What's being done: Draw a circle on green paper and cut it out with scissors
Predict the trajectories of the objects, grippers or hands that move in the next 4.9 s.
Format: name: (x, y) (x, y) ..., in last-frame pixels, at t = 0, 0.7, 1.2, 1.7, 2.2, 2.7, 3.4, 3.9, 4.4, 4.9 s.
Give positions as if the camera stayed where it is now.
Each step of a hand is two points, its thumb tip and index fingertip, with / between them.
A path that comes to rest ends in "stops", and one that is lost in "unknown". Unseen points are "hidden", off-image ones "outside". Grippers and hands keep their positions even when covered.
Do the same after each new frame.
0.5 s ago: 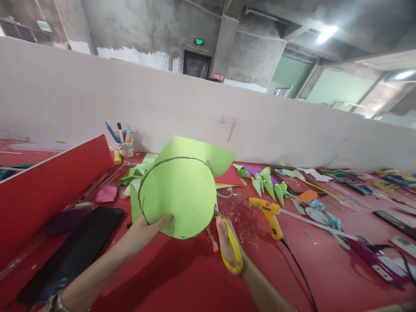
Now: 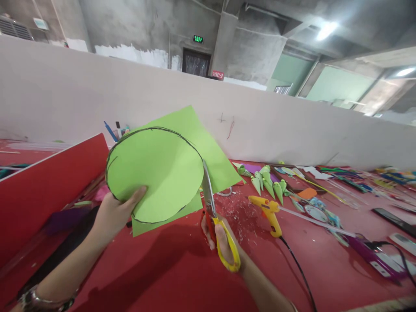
green paper circle: (155, 175) (153, 173) (151, 170) (150, 173) (153, 173) (156, 165) (160, 172) (158, 172) (161, 176) (161, 176)
green paper sheet: (205, 151) (202, 145) (201, 144) (203, 150) (203, 150) (206, 152) (209, 157) (210, 156) (215, 162) (215, 163)
left hand: (144, 186)/(144, 183) (143, 185)/(140, 180) (139, 181)/(139, 174) (138, 181)/(136, 173) (138, 178)/(138, 173) (127, 169)/(133, 169) (130, 176)/(133, 179) (129, 176)/(133, 177) (133, 177)/(137, 173) (133, 178)/(138, 174)

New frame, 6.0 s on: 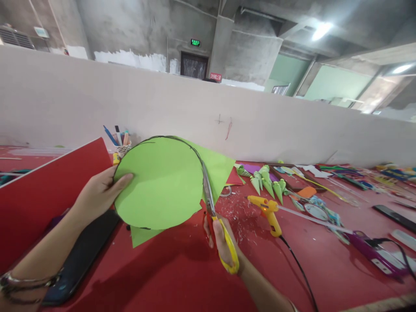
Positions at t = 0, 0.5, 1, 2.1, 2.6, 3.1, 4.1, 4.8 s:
green paper circle: (159, 183) (150, 183) (150, 185) (168, 180) (165, 178) (162, 176) (157, 179) (153, 171)
green paper sheet: (217, 173) (212, 179) (213, 182) (218, 177) (195, 196) (164, 221) (162, 226) (164, 221)
left hand: (133, 176)/(137, 173) (127, 168)/(134, 165) (127, 170)/(135, 165) (163, 205)/(160, 225) unknown
right hand: (213, 219)/(208, 230) (207, 225)/(203, 229) (211, 220)/(204, 229) (213, 217)/(206, 229) (212, 225)/(202, 223) (217, 221)/(206, 226) stops

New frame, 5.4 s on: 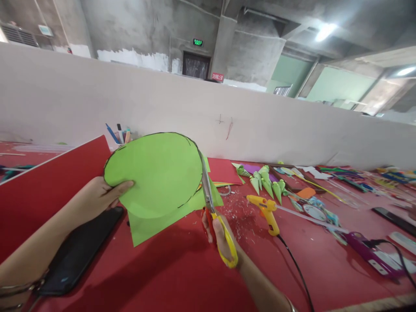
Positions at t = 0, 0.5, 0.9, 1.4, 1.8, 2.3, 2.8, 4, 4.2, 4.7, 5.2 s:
yellow and red handled scissors: (213, 212) (213, 213) (212, 213) (213, 213) (212, 213) (213, 212) (212, 213) (212, 151) (195, 157) (199, 170) (199, 172)
green paper circle: (154, 174) (154, 175) (155, 180) (156, 180) (155, 185) (156, 182) (154, 183) (112, 175) (120, 180) (112, 176) (101, 175)
green paper sheet: (164, 222) (163, 224) (159, 229) (157, 230) (151, 233) (151, 232) (150, 233) (162, 219) stops
left hand: (133, 184)/(111, 205) (133, 184)/(113, 204) (134, 188)/(112, 210) (136, 189)/(112, 208) (132, 190)/(108, 209) (133, 189)/(108, 207) (129, 186)/(106, 206) (118, 204)/(103, 225) (120, 206)/(113, 225) (118, 205)/(114, 224) (116, 201)/(111, 220)
right hand: (212, 219)/(204, 225) (212, 218)/(205, 226) (212, 218)/(205, 225) (213, 215)/(207, 227) (210, 219)/(204, 223) (213, 216)/(206, 227) (211, 216)/(207, 229) (206, 153)/(212, 166) (195, 160)/(201, 166) (201, 173)/(203, 171) (186, 182)/(180, 173)

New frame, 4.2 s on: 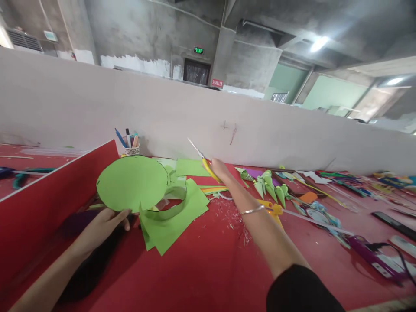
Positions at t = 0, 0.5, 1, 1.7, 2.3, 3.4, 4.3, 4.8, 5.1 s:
yellow and red handled scissors: (205, 161) (206, 174) stops
green paper circle: (133, 184) (125, 179) (115, 178) (125, 181) (156, 194) stops
green paper sheet: (172, 224) (172, 224) (171, 223) (188, 202) (224, 219) (197, 220) (196, 221) (198, 226) (198, 224)
left hand: (133, 209)/(126, 228) (131, 207)/(125, 227) (129, 204)/(123, 223) (131, 206)/(126, 225) (165, 216)/(174, 229) (172, 225)/(173, 223) (175, 234)/(178, 225) (178, 230)/(169, 243) (178, 228)/(167, 241)
right hand: (202, 164)/(208, 170) (206, 177)/(208, 175) (192, 186)/(187, 177) (208, 170)/(206, 169) (249, 165)/(246, 162) (222, 217)/(223, 223) (223, 224)/(216, 218) (223, 223)/(220, 224) (222, 223)/(220, 223)

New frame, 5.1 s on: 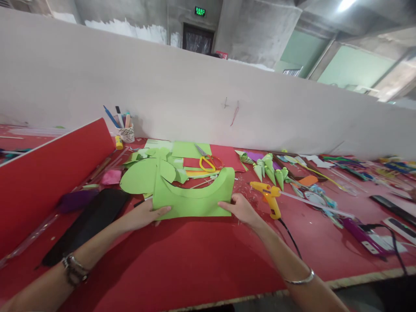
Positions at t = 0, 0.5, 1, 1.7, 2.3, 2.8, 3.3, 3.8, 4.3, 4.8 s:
green paper sheet: (193, 205) (192, 203) (192, 198) (193, 223) (189, 221) (184, 214) (187, 207) (191, 213) (198, 227) (187, 222)
left hand: (172, 209)/(162, 220) (171, 203)/(159, 219) (170, 202)/(163, 218) (164, 210)/(153, 218) (164, 215)/(150, 226) (164, 210)/(154, 219) unknown
right hand: (217, 204)/(215, 204) (218, 200)/(218, 206) (219, 195)/(223, 205) (221, 203)/(220, 204) (224, 200)/(225, 196) (219, 206)/(217, 194) (219, 205)/(212, 206) (220, 209)/(221, 206) (220, 215)/(218, 203) (222, 216)/(215, 205)

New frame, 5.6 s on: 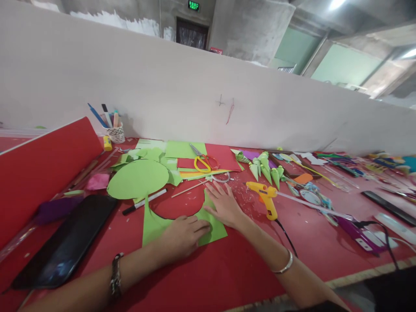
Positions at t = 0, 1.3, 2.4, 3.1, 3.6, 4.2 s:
green paper sheet: (182, 227) (186, 227) (218, 216) (192, 227) (187, 234) (194, 217)
left hand: (196, 237)/(211, 231) (199, 240)/(211, 231) (188, 222)/(182, 234) (174, 221)/(179, 217) (171, 223)/(179, 220) (172, 226)/(181, 225)
right hand: (205, 206)/(205, 189) (210, 200)/(206, 191) (244, 213)/(248, 215) (206, 241)/(189, 236) (206, 287)/(184, 249) (190, 255)/(187, 254)

